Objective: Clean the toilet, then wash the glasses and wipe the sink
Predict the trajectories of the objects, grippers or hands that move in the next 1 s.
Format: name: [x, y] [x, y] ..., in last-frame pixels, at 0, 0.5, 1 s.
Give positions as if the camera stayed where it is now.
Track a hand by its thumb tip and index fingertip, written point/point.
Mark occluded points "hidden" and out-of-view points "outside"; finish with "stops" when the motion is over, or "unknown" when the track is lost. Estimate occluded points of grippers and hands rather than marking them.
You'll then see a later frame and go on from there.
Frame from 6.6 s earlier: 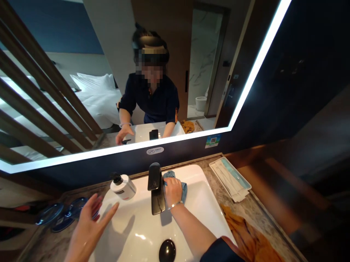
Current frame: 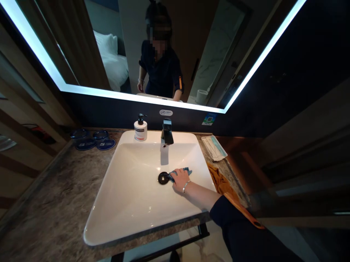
blue cleaning cloth: [180, 174] [137, 260] [141, 204]
orange cloth: [221, 183] [221, 183] [225, 194]
right hand: [176, 182]/[173, 174] outside/[142, 248] [217, 186]/[218, 177]

